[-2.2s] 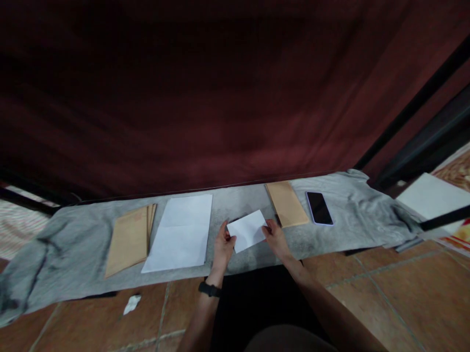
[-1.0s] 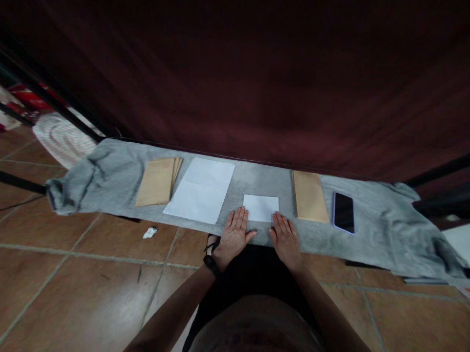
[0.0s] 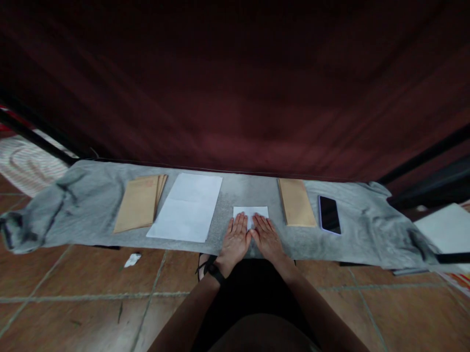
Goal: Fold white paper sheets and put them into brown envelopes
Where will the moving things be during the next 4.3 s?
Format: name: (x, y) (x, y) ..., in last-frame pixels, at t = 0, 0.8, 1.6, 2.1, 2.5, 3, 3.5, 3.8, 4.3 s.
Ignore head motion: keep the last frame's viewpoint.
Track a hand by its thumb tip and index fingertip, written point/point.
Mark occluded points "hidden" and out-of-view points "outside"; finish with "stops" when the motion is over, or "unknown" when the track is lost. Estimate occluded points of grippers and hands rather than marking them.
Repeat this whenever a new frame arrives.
left hand: (248, 234)/(248, 217) (248, 227)/(248, 212) (239, 223)/(236, 210) (238, 217)/(237, 205) (239, 213)/(240, 206) (237, 209)/(240, 208) (239, 238)/(249, 235) (239, 237)/(251, 236) (238, 232)/(241, 218)
right hand: (253, 232)/(252, 218) (256, 224)/(255, 212) (260, 223)/(264, 210) (262, 224)/(266, 210) (263, 223)/(265, 210) (269, 222)/(272, 208) (270, 223)/(268, 210) (251, 229)/(244, 219) (243, 226)/(238, 217)

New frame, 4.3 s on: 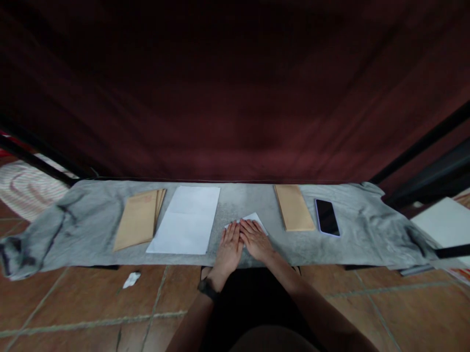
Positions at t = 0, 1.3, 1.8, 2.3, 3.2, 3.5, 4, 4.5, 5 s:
left hand: (238, 241)/(240, 226) (238, 245)/(231, 228) (237, 244)/(230, 227) (237, 244)/(232, 227) (239, 245)/(234, 228) (235, 247)/(231, 229) stops
right hand: (243, 235)/(237, 226) (240, 238)/(237, 227) (255, 228)/(256, 216) (267, 227)/(262, 222) (253, 235)/(253, 221) (258, 235)/(258, 220) (265, 236)/(264, 222) (256, 237)/(251, 223) (249, 235)/(249, 223)

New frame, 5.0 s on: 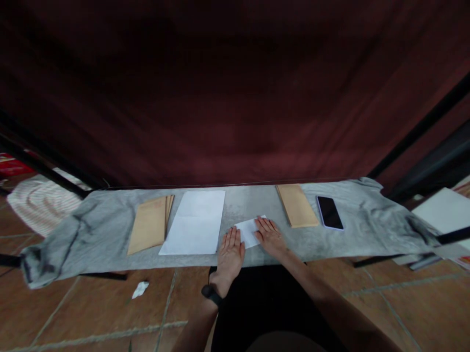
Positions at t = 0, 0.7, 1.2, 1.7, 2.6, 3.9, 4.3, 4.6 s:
left hand: (242, 245)/(240, 231) (246, 244)/(242, 229) (242, 232)/(237, 214) (243, 244)/(250, 237) (256, 240)/(251, 225) (246, 240)/(242, 226) (258, 248)/(254, 232) (252, 255)/(246, 238)
right hand: (257, 233)/(255, 221) (261, 225)/(256, 218) (260, 215)/(255, 215) (268, 237)/(260, 237) (264, 241)/(262, 228) (267, 236)/(268, 222) stops

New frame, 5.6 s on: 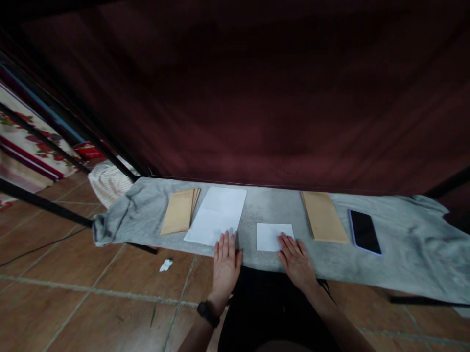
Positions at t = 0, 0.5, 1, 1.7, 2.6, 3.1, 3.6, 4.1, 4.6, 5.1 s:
left hand: (239, 253)/(234, 235) (232, 248)/(230, 239) (233, 245)/(231, 235) (276, 260)/(277, 243) (271, 247)/(276, 239) (272, 247)/(275, 236) (269, 259)/(267, 239) (280, 246)/(279, 230) (273, 238)/(276, 224) (269, 236)/(266, 220)
right hand: (280, 254)/(278, 238) (281, 253)/(279, 237) (281, 251)/(281, 236) (284, 250)/(283, 236) (296, 235)/(293, 228) (280, 246)/(277, 234) (284, 259)/(283, 242) (289, 260)/(289, 242) (277, 237)/(275, 225) (285, 237)/(288, 223)

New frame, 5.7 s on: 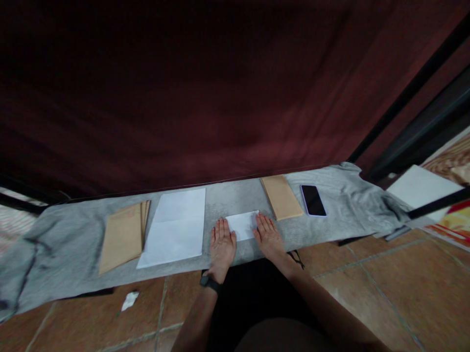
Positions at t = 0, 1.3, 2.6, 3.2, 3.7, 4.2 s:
brown envelope: (121, 238) (121, 238) (121, 238) (118, 241) (156, 239) (195, 237)
left hand: (232, 234)/(226, 220) (238, 253)/(231, 236) (205, 256)/(206, 243) (129, 259)/(94, 267) unknown
right hand: (255, 232)/(255, 217) (257, 246)/(255, 229) (240, 239)/(237, 225) stops

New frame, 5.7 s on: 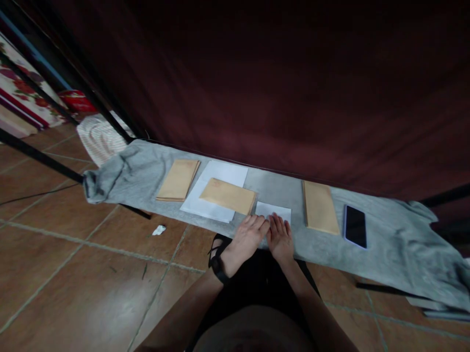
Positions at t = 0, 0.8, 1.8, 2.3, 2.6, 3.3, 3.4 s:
left hand: (263, 230)/(269, 230) (274, 240)/(277, 227) (265, 241)/(264, 222) (264, 241)/(263, 221) (260, 236)/(261, 223) (242, 217)/(241, 206) (241, 215)/(241, 207)
right hand: (269, 230)/(269, 217) (271, 233)/(269, 218) (267, 228)/(266, 217) (280, 232)/(282, 219) (279, 233)/(282, 219) (278, 233)/(281, 220) (277, 229)/(277, 217)

